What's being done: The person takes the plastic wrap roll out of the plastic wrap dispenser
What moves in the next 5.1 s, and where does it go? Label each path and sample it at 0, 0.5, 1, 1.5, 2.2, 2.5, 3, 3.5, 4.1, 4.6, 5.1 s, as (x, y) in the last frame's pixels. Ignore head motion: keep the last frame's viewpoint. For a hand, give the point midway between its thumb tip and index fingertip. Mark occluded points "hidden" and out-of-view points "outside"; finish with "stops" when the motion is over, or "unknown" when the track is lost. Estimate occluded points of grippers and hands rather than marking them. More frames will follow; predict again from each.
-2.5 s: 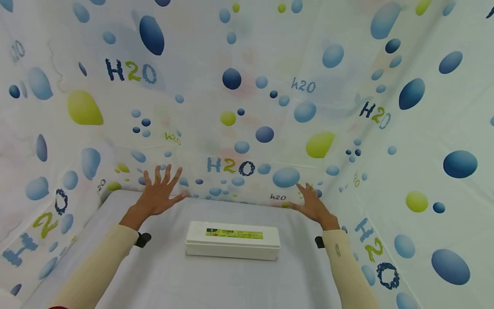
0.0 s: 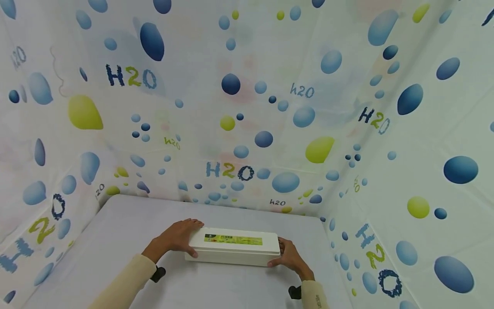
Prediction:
white dispenser lid with green label: (233, 241) (233, 242) (233, 240) (232, 240) (229, 235) (222, 229) (211, 226) (197, 227) (182, 222) (165, 227) (149, 234)
left hand: (195, 240) (194, 241) (195, 240) (194, 238) (191, 236) (184, 233) (173, 232) (160, 234) (143, 233) (123, 241) (104, 251)

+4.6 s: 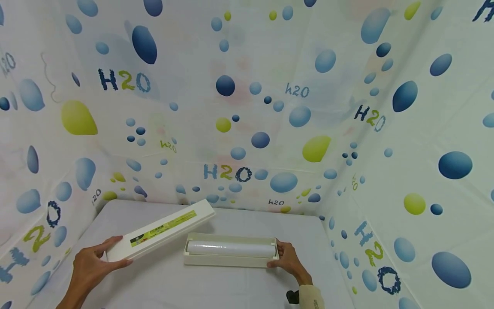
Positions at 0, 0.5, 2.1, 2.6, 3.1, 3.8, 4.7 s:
white dispenser lid with green label: (163, 231) (147, 238) hidden hidden (131, 265) stops
left hand: (120, 246) (101, 257) unknown

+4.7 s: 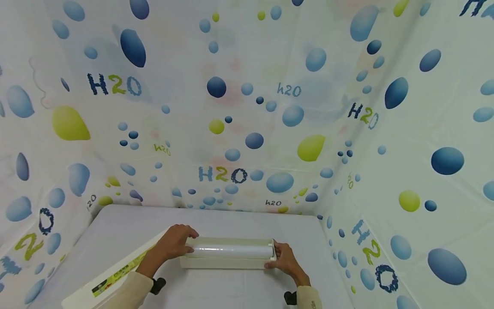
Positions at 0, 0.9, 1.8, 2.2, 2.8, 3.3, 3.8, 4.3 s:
plastic wrap roll: (228, 251) (228, 251) (229, 248) (228, 246) (226, 244) (227, 225) (229, 218) (228, 220)
left hand: (190, 244) (191, 250) (195, 243) (193, 238) (191, 231) (190, 217) (198, 210) (200, 210)

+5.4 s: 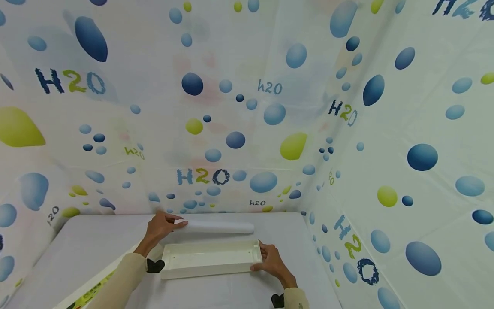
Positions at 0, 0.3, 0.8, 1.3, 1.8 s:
left hand: (179, 222) (177, 225) (175, 230) (175, 232) (174, 235)

